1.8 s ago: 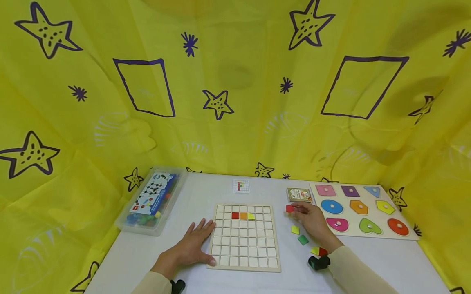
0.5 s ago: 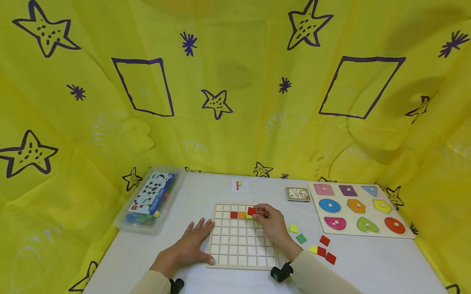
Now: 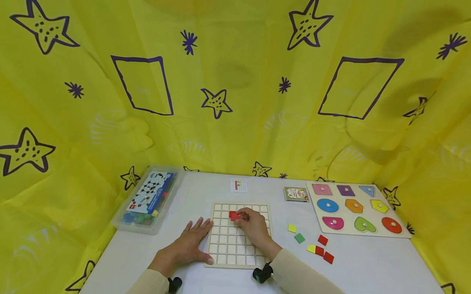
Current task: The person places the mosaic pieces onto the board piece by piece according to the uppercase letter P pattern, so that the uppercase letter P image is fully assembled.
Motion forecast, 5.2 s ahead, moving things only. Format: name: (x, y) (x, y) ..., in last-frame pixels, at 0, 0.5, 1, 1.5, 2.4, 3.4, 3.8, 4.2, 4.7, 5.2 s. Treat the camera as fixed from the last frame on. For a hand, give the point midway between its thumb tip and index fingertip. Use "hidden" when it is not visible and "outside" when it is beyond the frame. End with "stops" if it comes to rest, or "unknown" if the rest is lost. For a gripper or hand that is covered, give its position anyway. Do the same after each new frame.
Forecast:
red square mosaic tile: (328, 257) (328, 257) (328, 257) (328, 257) (328, 257) (328, 257) (328, 257) (330, 253) (332, 251) (333, 232)
right hand: (239, 219) (238, 221) (237, 223) (236, 223) (253, 213) (324, 237) (331, 253) (336, 254) (337, 251) (339, 234)

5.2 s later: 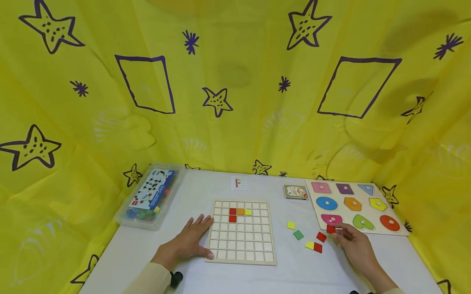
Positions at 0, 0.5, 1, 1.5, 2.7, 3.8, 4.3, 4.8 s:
red square mosaic tile: (331, 229) (314, 216) (295, 210) (278, 208) (237, 219) (232, 226) stops
right hand: (338, 231) (320, 219) (301, 211) (284, 209) (241, 221) (237, 227) (237, 226) (240, 221)

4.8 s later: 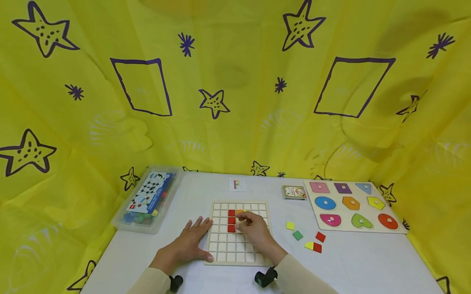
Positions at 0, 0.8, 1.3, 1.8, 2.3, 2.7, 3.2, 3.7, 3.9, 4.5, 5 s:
red square mosaic tile: (320, 237) (320, 237) (320, 237) (321, 236) (322, 237) (323, 236) (323, 230) (317, 222) (311, 220) (291, 215) (270, 217)
right hand: (239, 222) (288, 216) (317, 225) (325, 238) (328, 237) (328, 237) (328, 232) (323, 224) (317, 222) (298, 217) (275, 219)

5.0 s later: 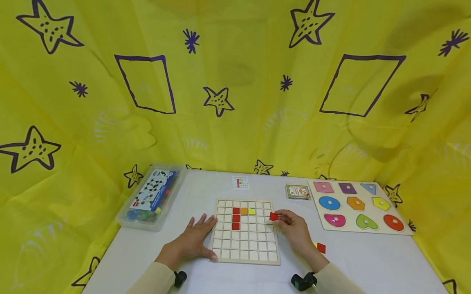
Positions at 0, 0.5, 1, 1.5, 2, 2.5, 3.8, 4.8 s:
red square mosaic tile: (274, 216) (249, 221) (239, 228) (238, 231) (236, 234) stops
right hand: (279, 218) (253, 223) (243, 230) (241, 234) (240, 236) (239, 236) (291, 226) (325, 248)

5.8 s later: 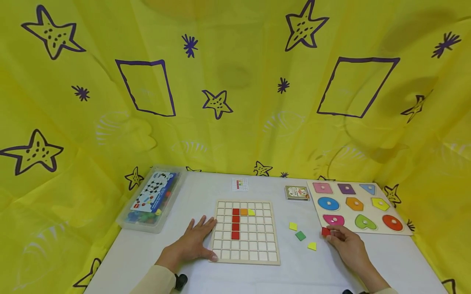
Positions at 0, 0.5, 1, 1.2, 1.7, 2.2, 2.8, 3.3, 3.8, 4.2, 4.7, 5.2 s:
red square mosaic tile: (326, 232) (322, 226) (309, 219) (303, 218) (288, 217) (263, 222) (239, 237) (236, 243) stops
right hand: (331, 233) (328, 227) (316, 222) (310, 221) (294, 219) (268, 224) (243, 239) (240, 244) (239, 247) (239, 246) (242, 241) (247, 234)

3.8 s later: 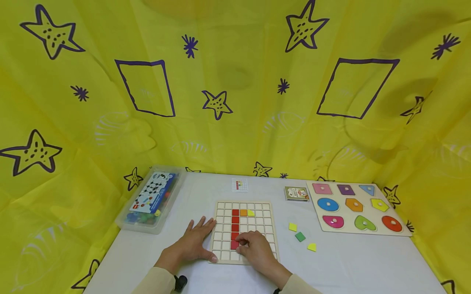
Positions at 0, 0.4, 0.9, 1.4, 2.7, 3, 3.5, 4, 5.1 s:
green square mosaic tile: (300, 237) (300, 237) (300, 237) (300, 237) hidden (300, 236) (302, 232) (305, 226) (284, 213)
right hand: (239, 248) (239, 247) (241, 242) (247, 235) (300, 228) (304, 236) (309, 233) (312, 228) (290, 213)

